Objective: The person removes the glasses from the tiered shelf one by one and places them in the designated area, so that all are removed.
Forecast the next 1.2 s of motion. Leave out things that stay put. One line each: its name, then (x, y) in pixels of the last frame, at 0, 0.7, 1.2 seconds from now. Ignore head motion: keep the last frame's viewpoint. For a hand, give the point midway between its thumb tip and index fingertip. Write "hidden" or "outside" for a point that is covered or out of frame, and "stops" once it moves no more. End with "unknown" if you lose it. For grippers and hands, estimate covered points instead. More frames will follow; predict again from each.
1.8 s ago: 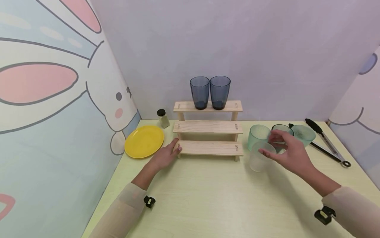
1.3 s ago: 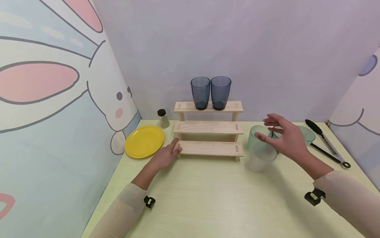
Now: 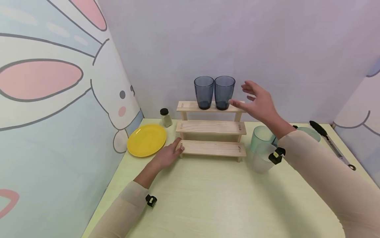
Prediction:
right hand: (239, 90) (226, 81) (222, 81)

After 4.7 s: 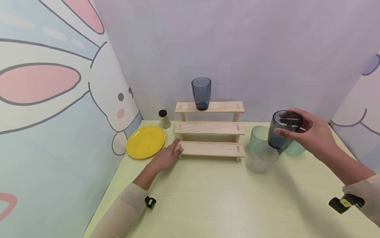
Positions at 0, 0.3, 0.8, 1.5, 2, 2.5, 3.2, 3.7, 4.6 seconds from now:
dark blue glass: (283, 130) (291, 134) (297, 141) (290, 155) stops
right hand: (285, 123) (292, 128) (298, 137) (293, 152) (291, 153) (290, 154) (291, 154) (294, 143) (259, 108)

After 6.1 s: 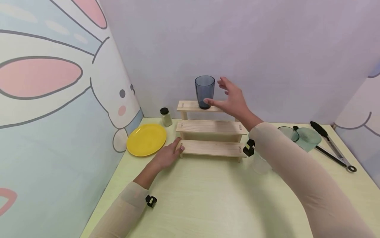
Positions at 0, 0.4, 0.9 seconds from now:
right hand: (214, 87) (209, 83) (203, 81)

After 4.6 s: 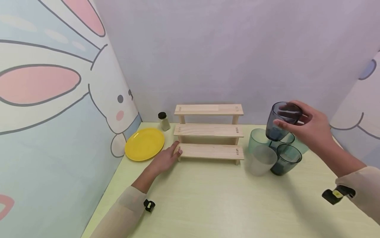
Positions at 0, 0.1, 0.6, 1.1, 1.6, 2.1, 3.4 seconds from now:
dark blue glass: (282, 121) (285, 123) (294, 132) (307, 139) (320, 141) (323, 143) (308, 160)
right hand: (286, 113) (289, 115) (298, 126) (312, 133) (325, 137) (327, 138) (315, 156)

